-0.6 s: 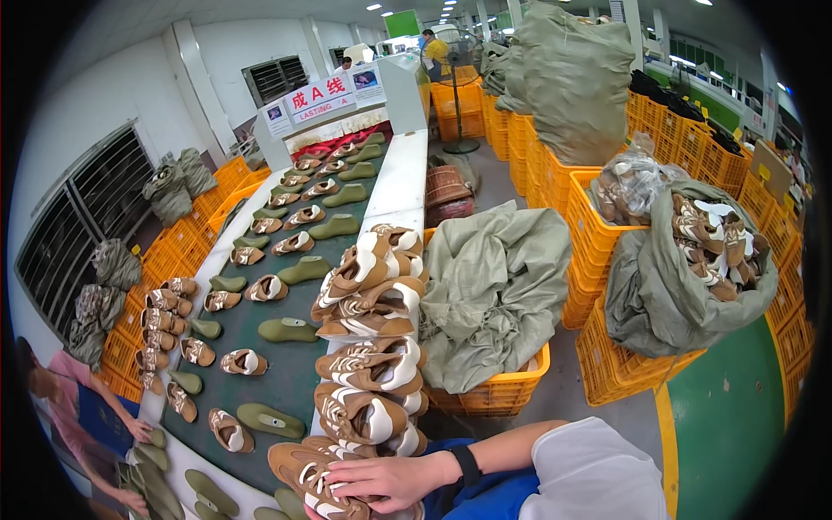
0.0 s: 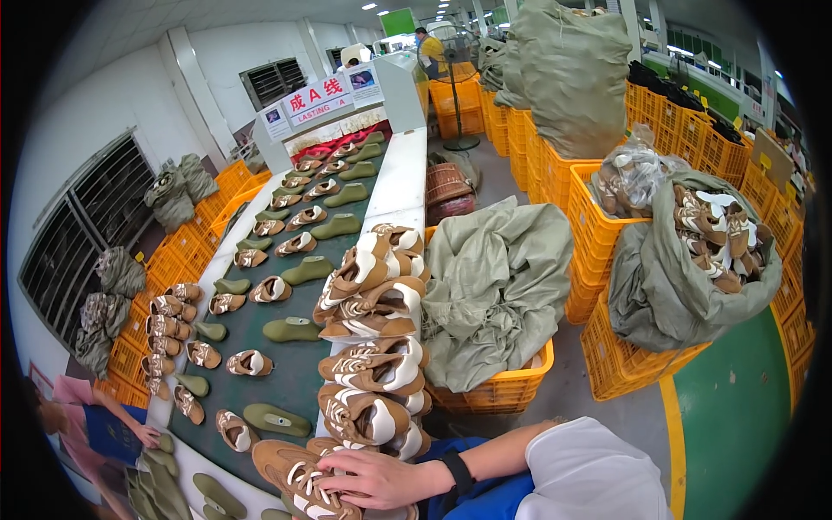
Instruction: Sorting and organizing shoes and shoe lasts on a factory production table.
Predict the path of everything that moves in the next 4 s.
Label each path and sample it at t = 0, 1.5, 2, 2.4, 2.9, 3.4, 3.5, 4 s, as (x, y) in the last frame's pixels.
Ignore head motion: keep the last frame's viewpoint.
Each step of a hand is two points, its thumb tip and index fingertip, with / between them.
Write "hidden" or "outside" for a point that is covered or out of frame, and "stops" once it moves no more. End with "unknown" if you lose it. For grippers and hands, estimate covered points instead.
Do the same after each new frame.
brown and white sneaker: (304, 484) (336, 490) (361, 511) (357, 495) stops
left hand: (368, 519)/(297, 512) (368, 517)/(338, 512) outside outside stops
right hand: (345, 495)/(322, 480) (375, 504)/(334, 482) (390, 501)/(354, 498) (380, 485)/(350, 479) stops

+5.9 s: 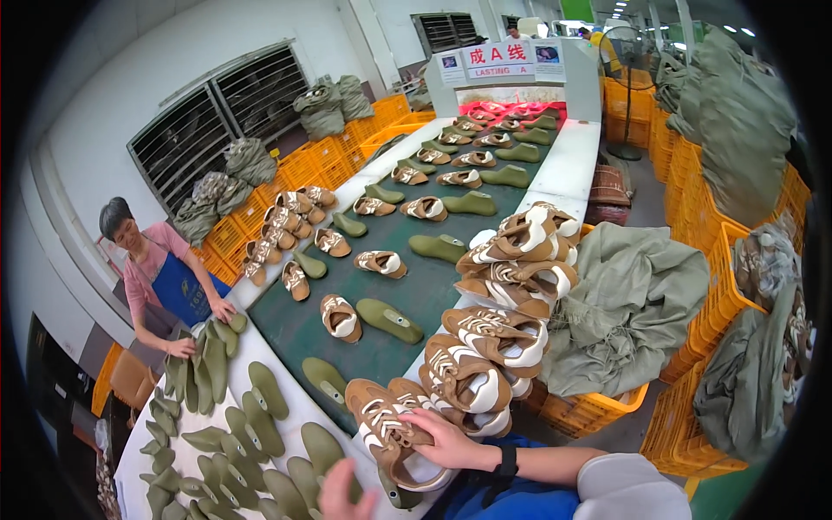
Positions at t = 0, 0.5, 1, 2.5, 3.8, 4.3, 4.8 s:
brown and white sneaker: (393, 433) (348, 459) (371, 462) stops
left hand: (376, 483)/(354, 456) (396, 497)/(377, 494) (395, 484)/(371, 469) (408, 483)/(377, 474) (412, 478)/(383, 473) stops
right hand: (416, 449)/(398, 420) (392, 474)/(377, 447) (424, 474)/(414, 462) (431, 465)/(424, 458) (435, 462)/(430, 456) unknown

